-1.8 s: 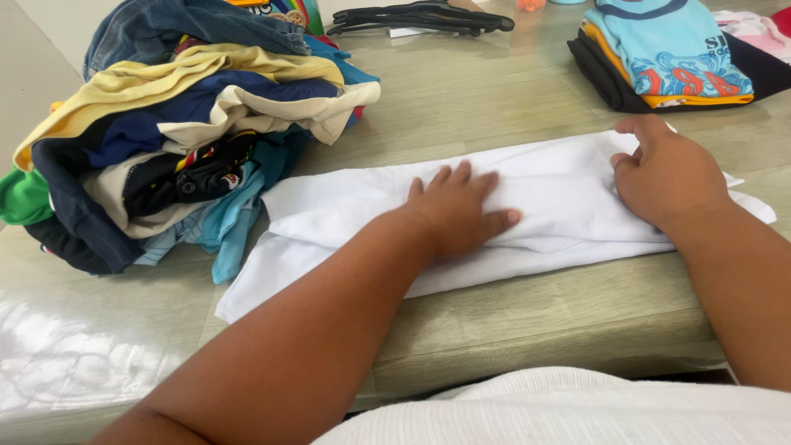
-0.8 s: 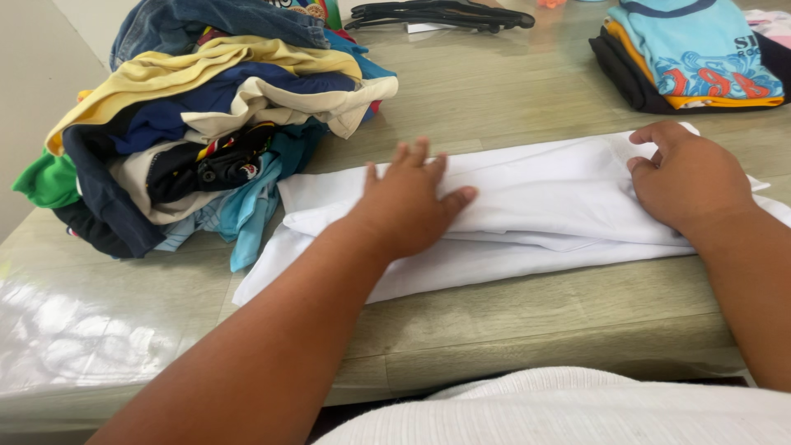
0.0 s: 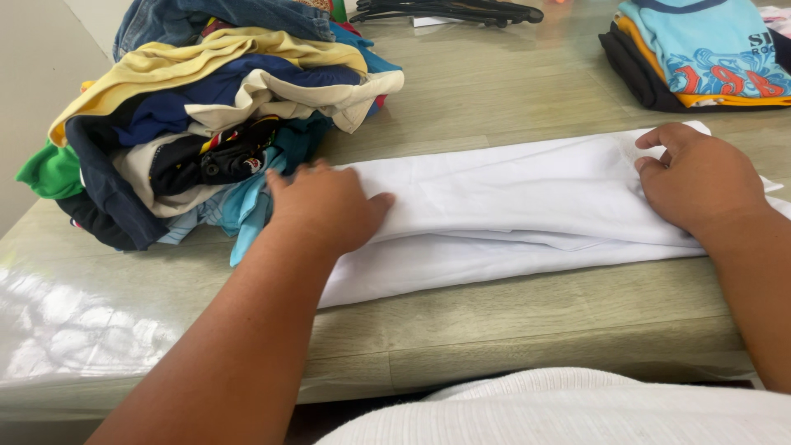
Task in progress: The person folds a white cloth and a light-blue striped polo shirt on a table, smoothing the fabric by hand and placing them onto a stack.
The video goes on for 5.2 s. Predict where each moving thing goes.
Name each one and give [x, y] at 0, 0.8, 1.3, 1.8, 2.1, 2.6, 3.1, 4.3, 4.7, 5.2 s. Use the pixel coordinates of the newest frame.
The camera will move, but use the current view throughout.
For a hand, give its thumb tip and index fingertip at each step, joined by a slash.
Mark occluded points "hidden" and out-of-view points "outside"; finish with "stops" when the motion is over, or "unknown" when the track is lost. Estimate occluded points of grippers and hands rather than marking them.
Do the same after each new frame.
left hand: [389, 199]/[348, 186] [492, 221]/[474, 176] [480, 222]/[466, 171] [491, 219]/[466, 171] [480, 212]/[452, 171] [463, 179]/[432, 146] [560, 213]/[535, 164] [441, 214]/[409, 174] stops
right hand: [643, 167]/[648, 146] [556, 140]/[573, 113] [452, 195]/[462, 162] [512, 193]/[518, 154] [543, 183]/[559, 145] [537, 176]/[558, 139] [546, 174]/[563, 139] [496, 167]/[516, 129] [434, 213]/[433, 174] [554, 190]/[578, 146]

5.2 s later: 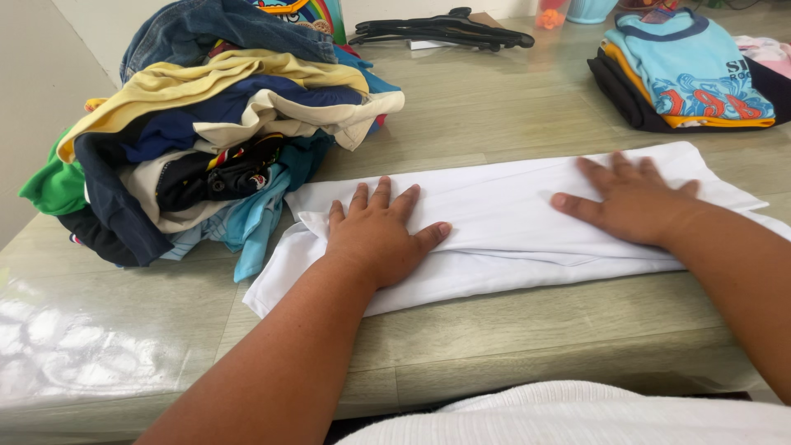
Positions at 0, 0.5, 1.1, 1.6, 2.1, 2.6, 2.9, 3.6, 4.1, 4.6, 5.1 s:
white cloth: [517, 226] [515, 223] [514, 214] [573, 208] [591, 206] [571, 219] [550, 222] [488, 235] [497, 236] stops
left hand: [447, 227]/[417, 187] [446, 226]/[416, 186] [466, 229]/[433, 178] [607, 235]/[583, 187] [608, 223]/[590, 197] [370, 143]/[436, 170] unknown
right hand: [554, 202]/[575, 161] [576, 202]/[627, 137] [646, 140]/[622, 132] [697, 89]/[670, 74] [637, 134]/[601, 114] [653, 134]/[616, 111] [605, 117]/[575, 102] [473, 224]/[475, 173] [472, 252]/[465, 199] [482, 258]/[462, 195] [493, 243]/[481, 193]

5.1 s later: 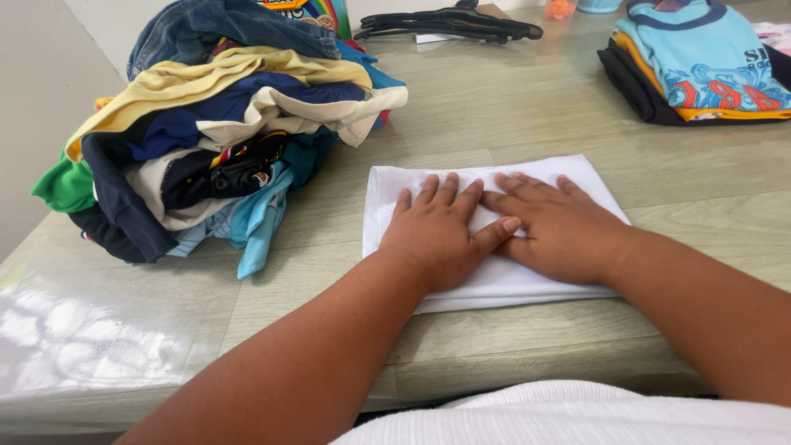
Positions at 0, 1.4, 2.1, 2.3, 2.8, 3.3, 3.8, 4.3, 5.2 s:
white cloth: [494, 232] [494, 232] [503, 235] [507, 231] [498, 238] [477, 192] [501, 154] [489, 77] [462, 53]
left hand: [517, 229]/[480, 180] [495, 227]/[477, 185] [511, 179]/[489, 164] [469, 174]/[471, 193] [456, 160]/[490, 169] [437, 159]/[459, 143] [447, 110]/[486, 97] [431, 76]/[404, 40] [445, 91]/[415, 63]
right hand: [490, 243]/[480, 192] [485, 224]/[475, 182] [553, 189]/[599, 157] [553, 194]/[583, 174] [494, 278]/[505, 277] [554, 146]/[516, 159] [567, 122]/[527, 76] [543, 24]/outside [456, 87]/[457, 41]

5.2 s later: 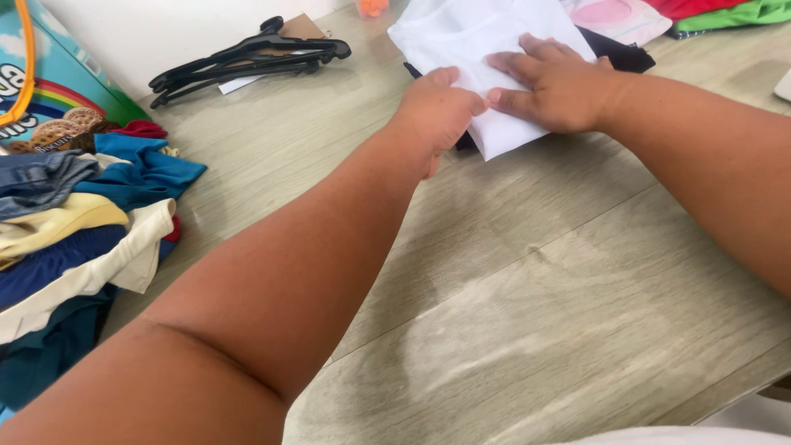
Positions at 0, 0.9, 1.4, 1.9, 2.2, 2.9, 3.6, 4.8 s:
white cloth: [501, 68] [734, 98] stops
light-blue striped polo shirt: [282, 214] [282, 214] [282, 214] [282, 214] [203, 246] [285, 166] [446, 178] [559, 211]
left hand: [479, 103]/[449, 76] [443, 223]/[442, 182] [419, 238]/[419, 187] [382, 236]/[377, 180] [314, 242]/[315, 196] [286, 166]/[285, 164] [463, 106]/[478, 109] [440, 128]/[450, 136]
right hand: [488, 100]/[492, 57] [442, 214]/[434, 158] [419, 233]/[412, 171] [390, 235]/[382, 170] [381, 242]/[369, 177] [373, 246]/[371, 184] [449, 183]/[436, 172] [668, 99]/[619, 94]

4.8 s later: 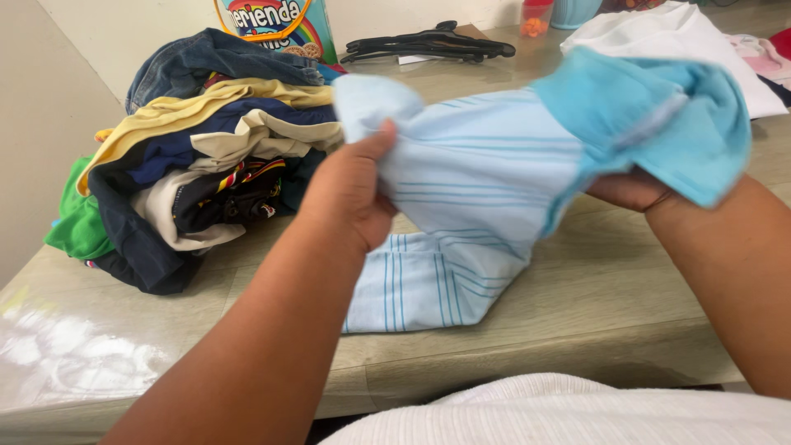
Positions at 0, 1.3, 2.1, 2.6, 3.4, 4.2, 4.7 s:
light-blue striped polo shirt: [507, 185] [453, 252] [428, 230] [420, 230] [437, 272] [458, 262] [453, 278]
left hand: [396, 123]/[409, 130] [490, 215]/[479, 184] [453, 198]/[442, 175] [452, 210]/[434, 186] [447, 210]/[436, 177] [414, 214]/[398, 178] [384, 211]/[360, 181]
right hand: [602, 76]/[559, 76] [464, 247]/[450, 219] [480, 229]/[488, 220] [468, 210]/[464, 183] [466, 185]/[479, 193] [559, 183]/[530, 156] [498, 241]/[494, 201]

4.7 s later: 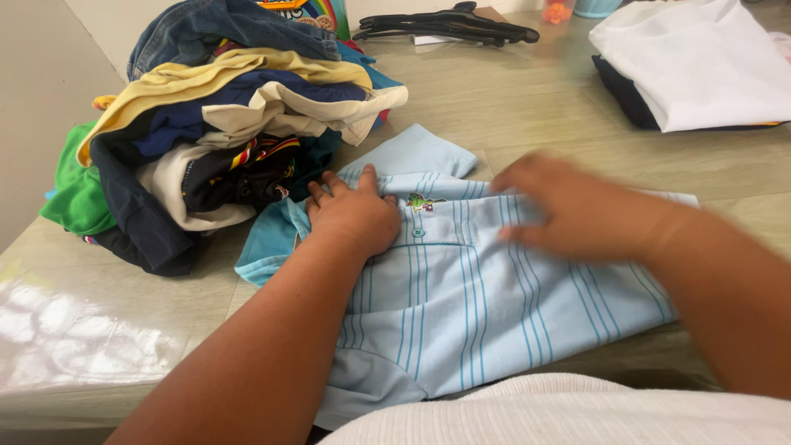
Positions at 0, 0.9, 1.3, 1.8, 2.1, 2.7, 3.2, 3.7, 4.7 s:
light-blue striped polo shirt: [470, 272] [478, 257] [473, 259] [472, 247] [470, 250] [479, 248] [479, 248] [479, 248] [476, 241]
left hand: [393, 196]/[368, 163] [434, 179]/[424, 176] [443, 184]/[429, 181] [459, 203]/[443, 169] [420, 177]/[396, 150] [458, 214]/[438, 179] [463, 209]/[445, 164] [414, 202]/[378, 165] [489, 228]/[474, 186]
right hand: [513, 234]/[510, 191] [559, 178]/[561, 172] [530, 203]/[548, 188] [515, 127]/[534, 90] [483, 219]/[482, 185] [540, 163]/[560, 132] [425, 192]/[425, 163] [494, 177]/[512, 143] [521, 199]/[537, 163]

